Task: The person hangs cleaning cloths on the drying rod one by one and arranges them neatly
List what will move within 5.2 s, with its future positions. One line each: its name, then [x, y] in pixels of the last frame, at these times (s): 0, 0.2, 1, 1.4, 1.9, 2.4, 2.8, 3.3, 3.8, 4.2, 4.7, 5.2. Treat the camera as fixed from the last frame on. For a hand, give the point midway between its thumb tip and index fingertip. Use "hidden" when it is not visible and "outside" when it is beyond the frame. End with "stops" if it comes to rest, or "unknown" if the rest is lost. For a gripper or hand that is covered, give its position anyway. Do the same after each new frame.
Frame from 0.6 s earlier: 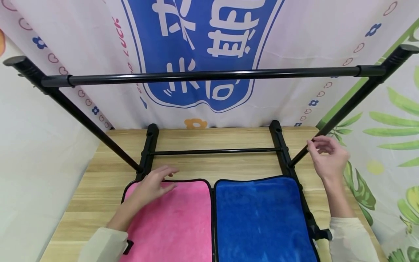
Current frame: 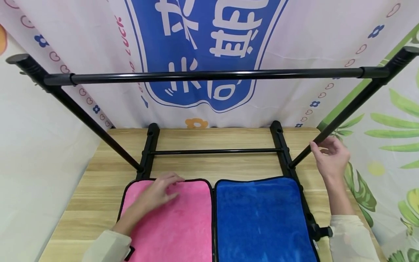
left hand: [176, 187] [177, 191] [178, 204] [179, 205] [179, 205] [181, 204] [181, 206] [180, 204] [177, 201] [177, 199] [176, 196] [176, 193]

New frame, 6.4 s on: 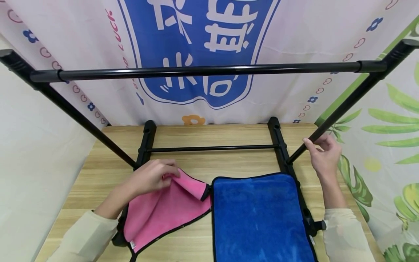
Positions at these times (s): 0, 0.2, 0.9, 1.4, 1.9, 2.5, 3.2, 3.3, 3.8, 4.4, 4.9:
pink cleaning cloth: [164, 205] [164, 201] [164, 190] [165, 185] [167, 180] [167, 175] [167, 174] [168, 172] [167, 167] [165, 161] [159, 151]
left hand: [168, 178] [167, 175] [165, 170] [162, 167] [158, 160] [157, 158] [155, 151] [155, 150] [152, 145] [146, 138] [138, 128]

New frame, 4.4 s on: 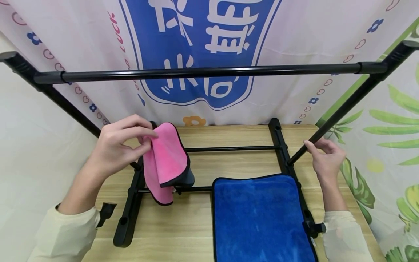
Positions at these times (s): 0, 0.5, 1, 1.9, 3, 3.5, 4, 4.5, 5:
pink cleaning cloth: [166, 162] [160, 152] [157, 147] [152, 134] [147, 122] [146, 122] [146, 121] [148, 120] [150, 121]
left hand: [147, 138] [140, 129] [134, 121] [124, 99] [113, 75] [113, 71] [115, 70] stops
right hand: [302, 141] [303, 141] [303, 141] [302, 142] [311, 139] [285, 139] [244, 135] [206, 132] [179, 125]

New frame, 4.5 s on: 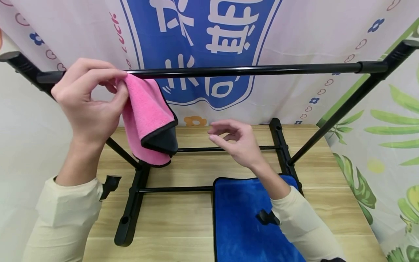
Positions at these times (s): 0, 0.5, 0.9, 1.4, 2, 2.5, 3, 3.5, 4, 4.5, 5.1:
pink cleaning cloth: [149, 119] [151, 120] [150, 120] [155, 127] [169, 135] [170, 138] [168, 141] [172, 134] [175, 134] [176, 134] [156, 129]
left hand: [117, 71] [118, 72] [117, 74] [129, 89] [150, 106] [154, 108] [149, 106] [147, 108] [150, 110] [138, 93] [101, 67]
right hand: [206, 131] [179, 125] [171, 116] [166, 107] [166, 105] [164, 108] [170, 110] [179, 99] [178, 93] [177, 95] [190, 113]

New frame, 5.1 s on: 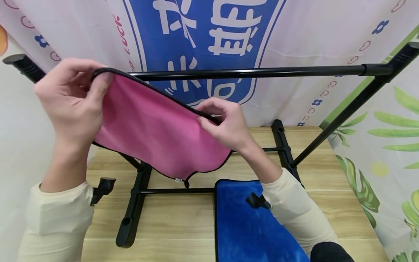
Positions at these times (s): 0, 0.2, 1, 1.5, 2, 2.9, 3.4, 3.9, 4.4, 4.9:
pink cleaning cloth: [158, 131] [150, 129] [144, 122] [158, 117] [153, 115] [154, 111] [157, 102] [155, 104] [156, 101] [154, 101]
left hand: [104, 69] [94, 65] [64, 56] [60, 61] [56, 58] [58, 53] [63, 55] [60, 73] [61, 70] [62, 62]
right hand: [192, 115] [198, 117] [217, 110] [219, 92] [210, 72] [211, 54] [211, 58] [221, 74] [219, 73] [222, 65]

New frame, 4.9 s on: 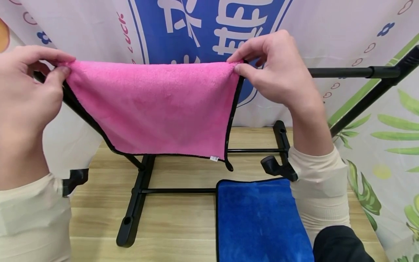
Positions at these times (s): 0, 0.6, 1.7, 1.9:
left hand: [66, 60] [66, 57] [60, 66] [58, 59]
right hand: [228, 65] [230, 56] [228, 68] [229, 61]

